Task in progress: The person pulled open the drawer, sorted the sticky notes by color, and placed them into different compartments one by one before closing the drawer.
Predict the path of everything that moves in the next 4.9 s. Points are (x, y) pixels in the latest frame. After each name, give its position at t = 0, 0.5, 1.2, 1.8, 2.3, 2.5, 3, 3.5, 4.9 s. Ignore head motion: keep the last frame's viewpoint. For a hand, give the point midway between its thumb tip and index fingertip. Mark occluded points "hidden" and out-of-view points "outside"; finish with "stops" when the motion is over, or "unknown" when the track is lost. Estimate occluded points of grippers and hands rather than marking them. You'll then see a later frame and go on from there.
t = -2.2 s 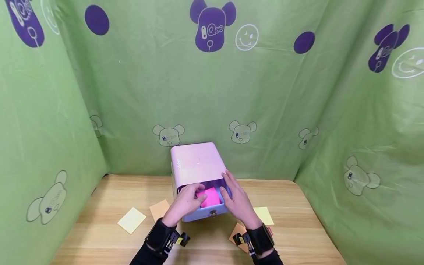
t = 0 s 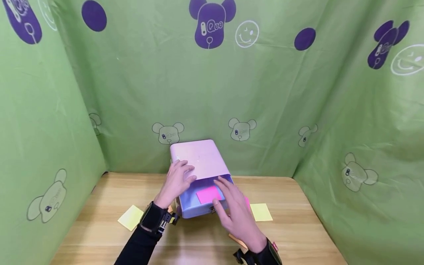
right hand: (225, 189) (219, 214) (225, 222) (238, 218) (244, 206) (245, 204) (246, 199) (247, 197) (246, 202)

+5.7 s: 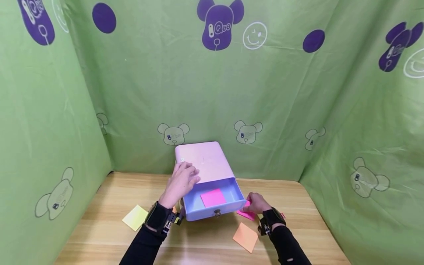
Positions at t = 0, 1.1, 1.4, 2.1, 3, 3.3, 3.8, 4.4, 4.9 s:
pink sticky note pad: (246, 211) (249, 208) (252, 205) (256, 193) (259, 179) (257, 176) (252, 172) (243, 173) (235, 175)
right hand: (254, 206) (256, 200) (260, 196) (268, 186) (270, 171) (268, 167) (265, 164) (256, 164) (250, 166)

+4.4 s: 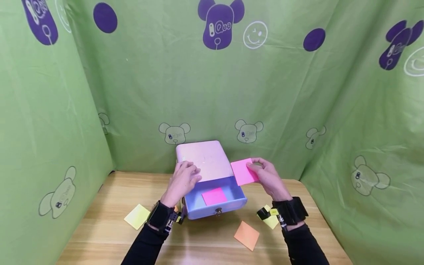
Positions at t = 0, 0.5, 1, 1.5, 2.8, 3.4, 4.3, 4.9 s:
pink sticky note pad: (244, 172) (236, 174) (228, 178) (223, 182) (215, 193) (215, 193) (212, 196) (210, 197)
right hand: (257, 163) (250, 165) (243, 169) (238, 174) (230, 185) (229, 187) (228, 191) (226, 192)

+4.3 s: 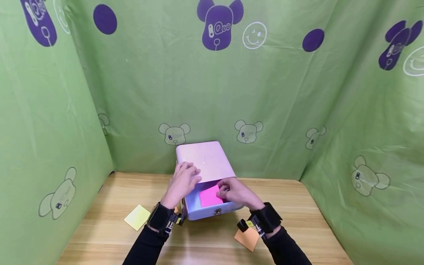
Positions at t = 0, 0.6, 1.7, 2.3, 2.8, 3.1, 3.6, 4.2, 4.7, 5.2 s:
right hand: (227, 192) (226, 192) (222, 194) (220, 195) (220, 196) (220, 197) (221, 194) (227, 188) (229, 194) (228, 213)

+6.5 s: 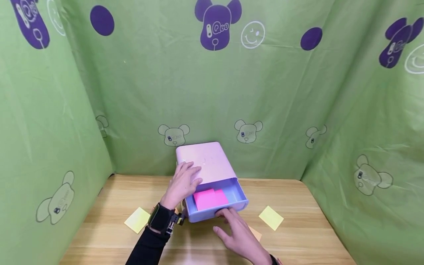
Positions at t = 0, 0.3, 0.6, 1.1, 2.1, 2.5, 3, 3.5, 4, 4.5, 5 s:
light blue drawer: (217, 208) (216, 208) (216, 207) (214, 199) (211, 191) (210, 189) (210, 187) (211, 185) stops
right hand: (225, 222) (225, 221) (225, 220) (222, 213) (217, 204) (215, 203) (214, 201) (214, 198) (215, 198) (215, 200) (218, 207)

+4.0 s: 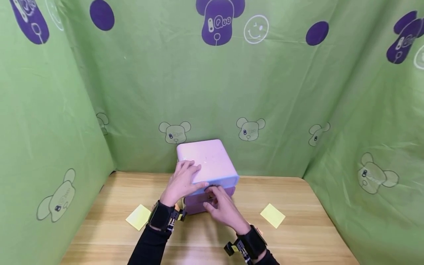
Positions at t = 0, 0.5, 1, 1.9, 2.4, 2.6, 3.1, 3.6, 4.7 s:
purple drawer: (205, 198) (205, 198) (205, 198) (208, 195) (209, 195) (209, 195) (208, 196) (209, 199) (211, 205)
right hand: (216, 197) (216, 199) (220, 205) (220, 206) (220, 205) (220, 206) (220, 208) (220, 212) (223, 223)

